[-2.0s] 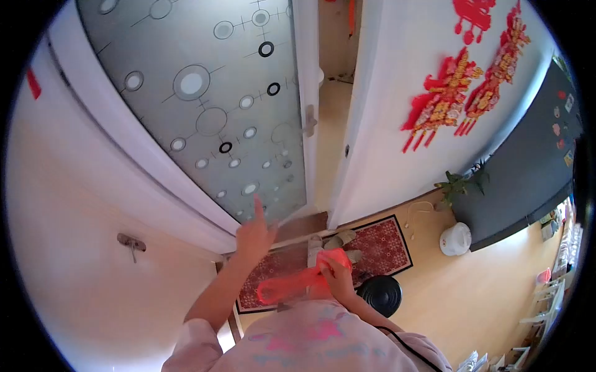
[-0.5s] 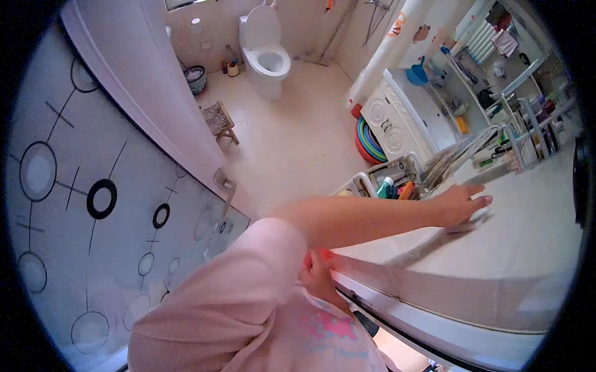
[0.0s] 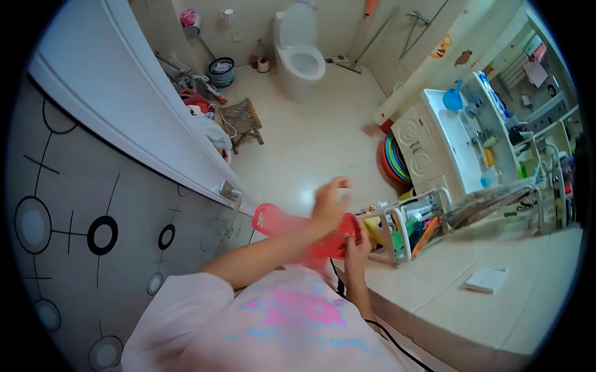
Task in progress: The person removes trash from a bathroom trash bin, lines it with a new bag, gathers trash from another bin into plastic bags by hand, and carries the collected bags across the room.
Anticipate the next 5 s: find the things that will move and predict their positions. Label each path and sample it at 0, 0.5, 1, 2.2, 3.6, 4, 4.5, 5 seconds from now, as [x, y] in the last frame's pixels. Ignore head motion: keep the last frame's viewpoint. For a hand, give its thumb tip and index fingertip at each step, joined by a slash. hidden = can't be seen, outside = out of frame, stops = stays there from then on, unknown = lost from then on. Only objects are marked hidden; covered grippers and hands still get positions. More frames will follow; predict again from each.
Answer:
red plastic bag: [321, 240] [325, 182] [322, 119] [273, 53] [251, 73] [249, 75] [243, 81] [249, 79]
black bin rim ring: [222, 66] [222, 66] [222, 66] [222, 66] [222, 66] [222, 66] [223, 71] [241, 56]
gray mailer bag filled with trash: [222, 67] [222, 67] [222, 67] [222, 67] [221, 67] [216, 65] [212, 63] [215, 47]
left hand: [348, 195]/[346, 179] [271, 174]/[264, 171] [286, 94]/[280, 91] [252, 32]/[246, 34] [234, 67]/[233, 69] [233, 69]/[233, 68] [234, 67]/[235, 67] [225, 59]/[221, 60]
right hand: [348, 234]/[353, 221] [361, 152]/[362, 144] [350, 88]/[350, 86] [284, 24]/[283, 28] [229, 66]/[232, 65] [223, 59]/[223, 61] [219, 51]/[218, 52] [226, 32]/[226, 33]

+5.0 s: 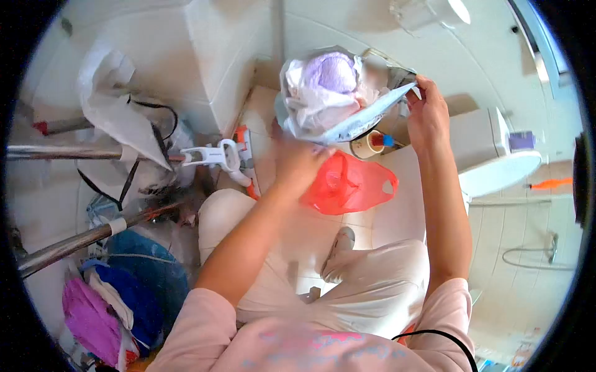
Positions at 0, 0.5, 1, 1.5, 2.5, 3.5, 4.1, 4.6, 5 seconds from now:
light blue trash bin: [289, 121] [316, 135] [292, 136] [290, 123] [298, 124] stops
black bin rim ring: [359, 126] [348, 177] stops
gray mailer bag filled with trash: [335, 95] [410, 133] [448, 187] [442, 199] [416, 172] [424, 208] [419, 215] [412, 229] [405, 226]
left hand: [331, 155]/[315, 136] [338, 157]/[320, 133] [291, 169]/[284, 158] [274, 140]/[271, 131] [273, 120]/[272, 120] [379, 182]/[362, 168] [399, 213]/[397, 203] [418, 228]/[414, 222] [418, 218]/[412, 216]
right hand: [422, 76]/[414, 72] [485, 121]/[478, 115] [490, 178]/[486, 174] [476, 196]/[471, 194] [462, 193]/[455, 192] [452, 197]/[447, 198] [461, 212]/[457, 210] [445, 212]/[439, 211] [412, 234]/[441, 205]

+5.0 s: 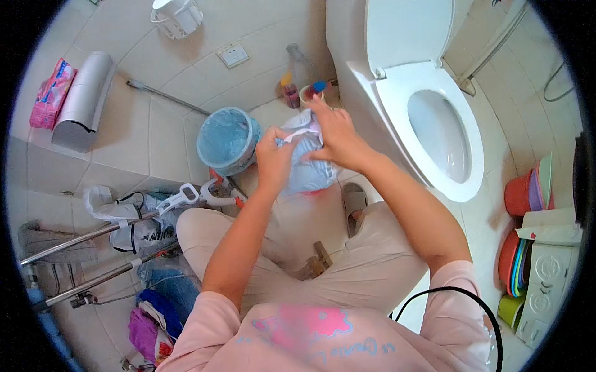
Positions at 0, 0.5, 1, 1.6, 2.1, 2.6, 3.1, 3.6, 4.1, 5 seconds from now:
red plastic bag: [312, 193] [312, 193] [303, 162] [285, 162] [256, 164] [288, 168] [309, 189] [300, 212] [296, 201] [285, 198]
gray mailer bag filled with trash: [307, 153] [317, 133] [344, 87] [334, 92] [299, 128] [289, 191] [296, 194] [280, 207] [272, 194] [247, 181]
left hand: [298, 137]/[289, 142] [319, 100]/[305, 85] [336, 181]/[335, 162] [255, 160]/[250, 150] [229, 172]/[225, 134] [241, 181]/[239, 133] [257, 214]/[259, 171] [249, 224]/[248, 195] [242, 199]/[241, 198] [240, 195]/[242, 194]
right hand: [306, 157]/[311, 103] [326, 113]/[329, 102] [374, 73]/[380, 76] [381, 80]/[375, 83] [350, 109]/[347, 114] [279, 200]/[276, 196] [247, 204]/[237, 185] [339, 208]/[340, 204] [307, 207]/[310, 206] [317, 166]/[326, 166]

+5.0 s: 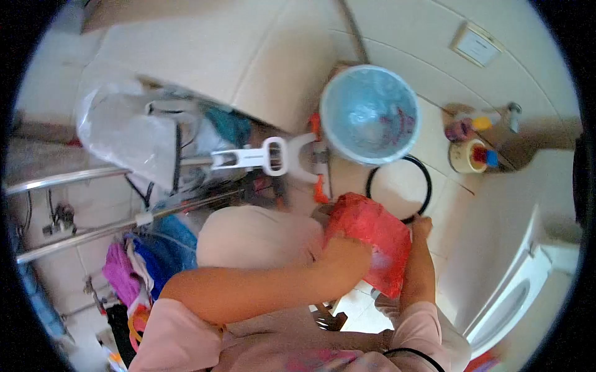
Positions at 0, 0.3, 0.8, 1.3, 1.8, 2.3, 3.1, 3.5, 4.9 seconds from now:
red plastic bag: [372, 240] [361, 239] [375, 265] [349, 288] [363, 306] [367, 286] [351, 279] [346, 274] [339, 309]
gray mailer bag filled with trash: [377, 253] [372, 251] [388, 249] [370, 260] [377, 270] [380, 256] [371, 255] [360, 253] [360, 274]
left hand: [356, 266]/[356, 258] [354, 267]/[355, 256] [349, 229]/[353, 215] [157, 169]/[155, 160] [169, 166]/[170, 157] [177, 177]/[180, 160] [196, 136]/[198, 128] [167, 141]/[172, 126] [146, 153]/[144, 146]
right hand: [416, 215]/[420, 221] [433, 231]/[429, 236] [409, 214]/[411, 208] [396, 270]/[403, 249] [409, 298]/[416, 281] [411, 291]/[420, 269] [413, 284]/[420, 267] [421, 267]/[426, 253] [421, 269]/[425, 254]

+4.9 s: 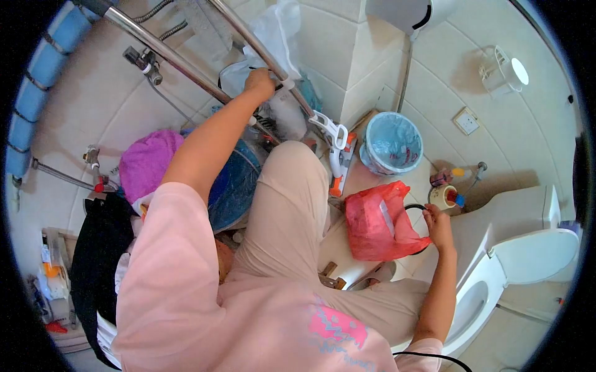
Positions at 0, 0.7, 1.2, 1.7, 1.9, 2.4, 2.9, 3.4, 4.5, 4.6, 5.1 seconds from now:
red plastic bag: [384, 223] [387, 226] [389, 227] [388, 229] [406, 251] stops
large pale blue mailer bag: hidden hidden hidden [222, 45] [218, 22] [471, 174] [463, 162] [452, 151] [464, 200] [466, 202] [451, 202]
bunch of black, gray and white mailer bags: hidden hidden hidden [211, 47] [206, 29] [421, 191] [438, 212] [427, 212] [397, 159] [388, 150] [182, 42]
left hand: [273, 81]/[269, 77] [255, 37]/[247, 37] [235, 25]/[226, 27] [187, 1]/[174, 2] outside [464, 130]/[458, 117] [426, 194]/[432, 175] [409, 167]/[404, 156] [387, 175]/[383, 145] [378, 163]/[368, 134] [190, 51]/[171, 51]
right hand: [426, 212]/[427, 207] [428, 213]/[429, 209] [429, 212]/[430, 207] [428, 212]/[429, 206] [421, 205]/[424, 191] [424, 209]/[434, 184] [462, 219]/[443, 206] [449, 225]/[437, 213] [479, 232]/[471, 215] [481, 238]/[475, 220] [445, 233]/[460, 221]

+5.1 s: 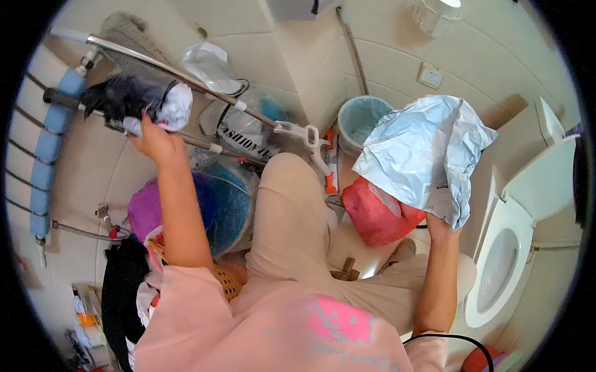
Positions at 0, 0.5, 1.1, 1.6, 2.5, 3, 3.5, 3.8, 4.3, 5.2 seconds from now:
large pale blue mailer bag: [426, 156] [418, 156] [417, 154] [402, 163] [436, 184] [405, 193] [435, 170] [439, 201] [420, 208] [379, 190]
bunch of black, gray and white mailer bags: [140, 102] [170, 94] [214, 80] [229, 94] stops
left hand: [146, 108]/[135, 111] [187, 98]/[174, 108] [211, 92]/[205, 93] [362, 163]/[360, 151] [343, 198]/[353, 204] [387, 197]/[399, 171] [371, 198]/[385, 190] [369, 225]/[376, 214] [399, 202]/[398, 196] [378, 152]/[383, 131]
right hand: [432, 190]/[445, 172] [431, 188]/[438, 167] [426, 189]/[434, 167] [440, 178]/[432, 167] [501, 185]/[497, 171] [473, 178]/[458, 160] [489, 185]/[486, 170] [511, 200]/[507, 179] [471, 179]/[462, 167] [482, 182]/[434, 171]

